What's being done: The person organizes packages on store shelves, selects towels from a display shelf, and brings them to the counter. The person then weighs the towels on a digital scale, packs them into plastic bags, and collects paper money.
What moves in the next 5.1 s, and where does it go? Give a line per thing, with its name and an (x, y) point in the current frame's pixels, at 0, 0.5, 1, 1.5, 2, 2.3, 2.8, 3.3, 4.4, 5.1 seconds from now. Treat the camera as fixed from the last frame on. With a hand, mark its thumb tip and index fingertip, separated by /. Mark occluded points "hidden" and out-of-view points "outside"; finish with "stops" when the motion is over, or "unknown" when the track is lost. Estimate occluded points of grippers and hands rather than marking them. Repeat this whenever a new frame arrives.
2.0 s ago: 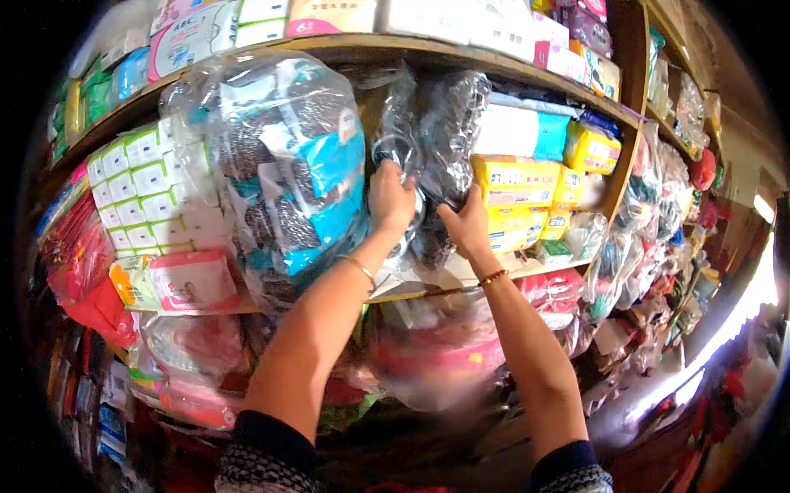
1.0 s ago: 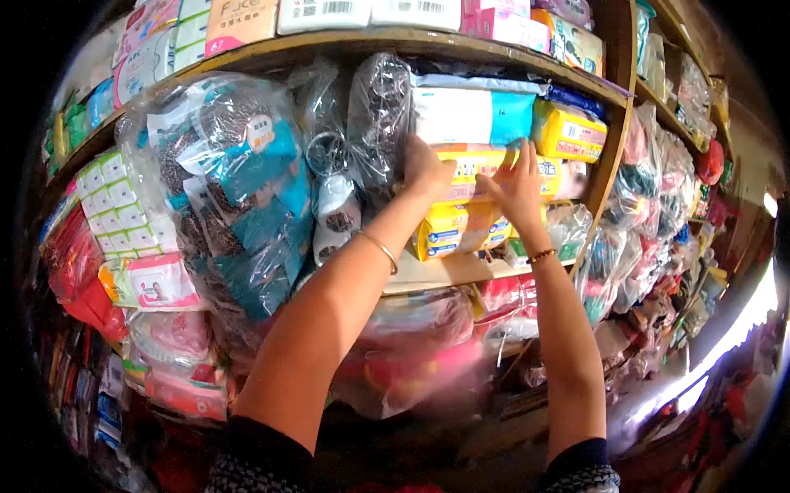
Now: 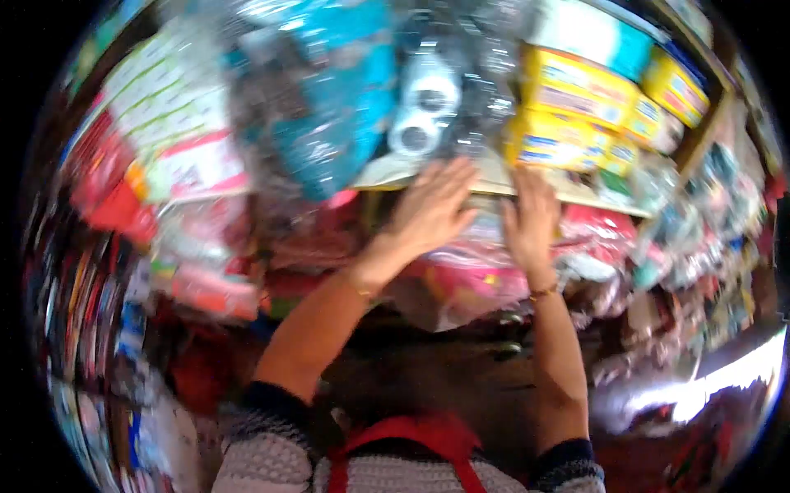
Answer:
left hand: (472, 210)/(471, 170) (467, 210)/(467, 175) (489, 210)/(493, 170) (631, 204)/(652, 180) (634, 203)/(647, 183) (633, 202)/(643, 185) (618, 218)/(635, 180) (313, 289)/(270, 253) (132, 430)/(112, 433) (101, 386)/(84, 386)
right hand: (503, 200)/(516, 169) (594, 187)/(629, 178) (605, 190)/(624, 177) (654, 198)/(674, 187) (660, 195)/(670, 186) (645, 175)/(644, 174) (635, 206)/(649, 183) (392, 287)/(408, 247) (129, 408)/(113, 387) (100, 376)/(90, 355)

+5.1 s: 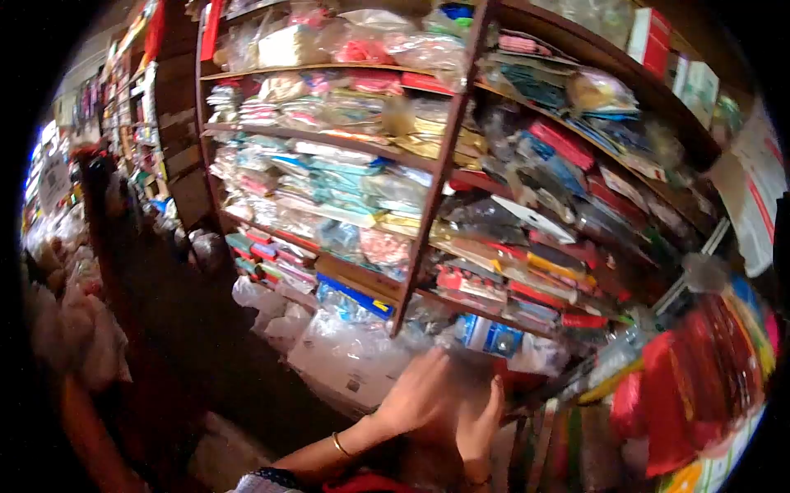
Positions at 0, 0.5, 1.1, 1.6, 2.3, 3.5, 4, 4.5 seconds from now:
light blue towels: hidden hidden hidden hidden hidden (264, 83) (267, 92) (256, 106)
cream towels: (286, 88) (286, 88) (286, 88) (286, 88) (286, 88) (280, 94) (262, 126) (253, 152)
clear plastic towel bag: hidden hidden (287, 87) (287, 87) (287, 87) (280, 92) (268, 110) (265, 125)
left hand: (446, 399)/(443, 357) (396, 360)/(386, 318) (284, 280)/(268, 243) (259, 206)/(243, 178) (244, 119)/(237, 98) (252, 88)/(266, 97) (251, 95)/(265, 93) (238, 115)/(250, 106)
right hand: (464, 403)/(495, 380) (408, 362)/(434, 336) (298, 287)/(314, 259) (282, 200)/(298, 172) (252, 112)/(260, 90) (271, 96)/(264, 87) (249, 130)/(244, 117) (295, 101)/(292, 73)

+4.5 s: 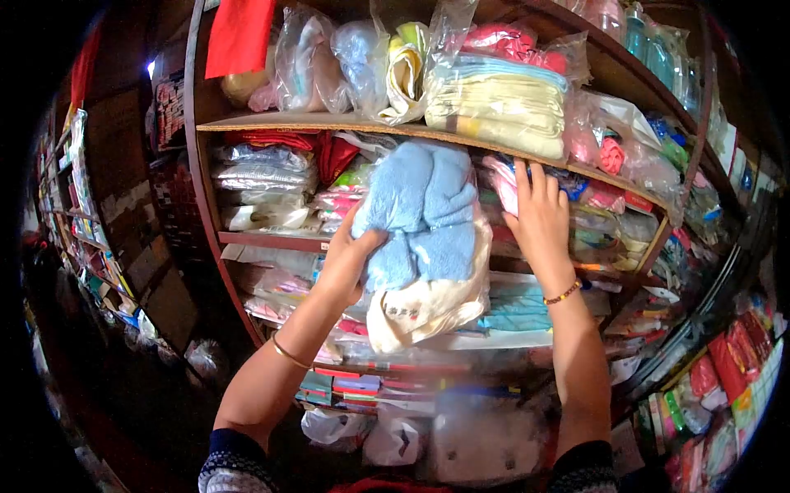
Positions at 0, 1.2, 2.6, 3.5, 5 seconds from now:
light blue towels: (417, 212) (211, 315) (81, 315) (46, 293) hidden
cream towels: (426, 306) hidden (60, 332) hidden hidden
clear plastic towel bag: (426, 246) (212, 325) (68, 324) hidden hidden
left hand: (384, 236)/(379, 206) (190, 380)/(175, 316) (86, 333)/(83, 319) unknown
right hand: (515, 214)/(521, 162) (251, 314)/(254, 305) (77, 321)/(75, 337) unknown

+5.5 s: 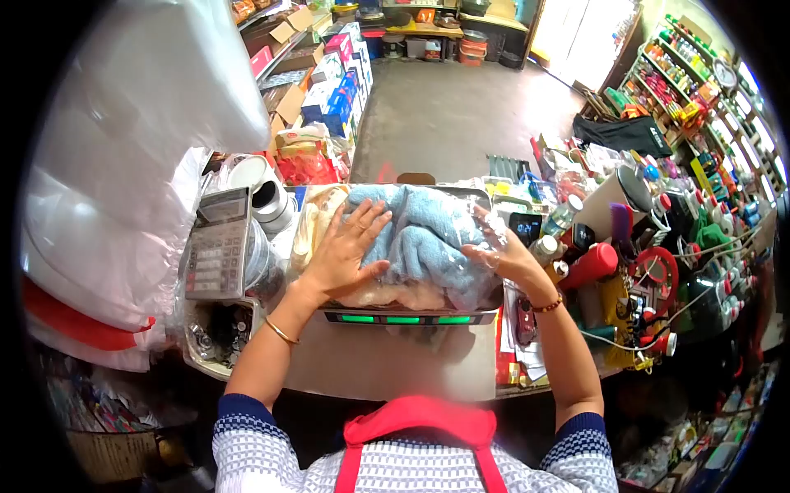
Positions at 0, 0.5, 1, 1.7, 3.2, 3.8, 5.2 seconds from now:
light blue towels: (422, 237) (490, 245) (613, 308) (399, 290) (392, 369) stops
cream towels: (346, 246) (346, 246) (346, 246) hidden (506, 210) (648, 262) (370, 370)
clear plastic towel bag: (407, 244) (400, 248) (389, 264) hidden (394, 241) (402, 239) (403, 231)
left hand: (390, 264)/(390, 214) (388, 271)/(388, 217) (453, 381)/(473, 336) (344, 360)/(341, 288) (307, 225)/(308, 226) (308, 219)/(307, 220) (295, 388)/(302, 384)
right hand: (462, 247)/(471, 212) (564, 238)/(551, 225) (639, 307)/(616, 244) (454, 376)/(441, 315) (596, 190)/(581, 172) (750, 200)/(731, 164) (463, 408)/(461, 399)

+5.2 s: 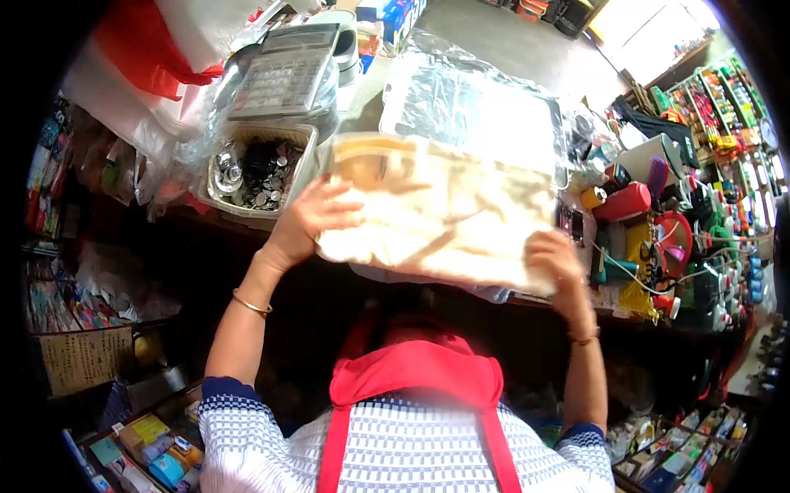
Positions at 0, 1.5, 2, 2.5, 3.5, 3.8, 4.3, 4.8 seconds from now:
light blue towels: (432, 282) (448, 259) (446, 258) stops
cream towels: (438, 216) (494, 215) hidden hidden hidden hidden hidden hidden
banknote: hidden hidden hidden hidden (583, 323) (612, 407) outside outside
left hand: (344, 224)/(355, 220) (406, 223)/(394, 200) (381, 212)/(377, 206) (454, 233)/(448, 200) (613, 306)/(619, 284) (637, 401)/(637, 401) (627, 492)/outside outside
right hand: (528, 276)/(531, 262) (534, 234)/(553, 216) (528, 233)/(533, 227) (463, 248)/(466, 215) (589, 315)/(597, 300) (602, 409)/(603, 404) outside outside

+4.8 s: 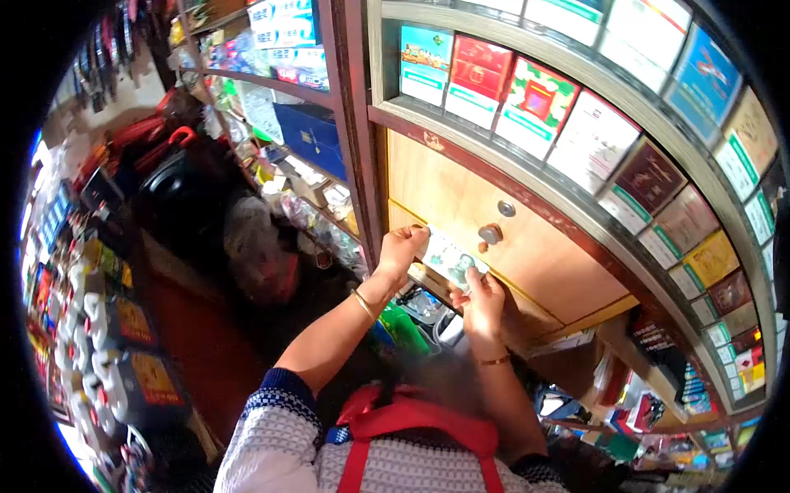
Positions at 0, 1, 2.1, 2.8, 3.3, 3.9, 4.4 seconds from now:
banknote: (452, 260) (434, 240) hidden hidden hidden hidden hidden
right hand: (469, 268)/(465, 268) (447, 241)/(438, 235) unknown

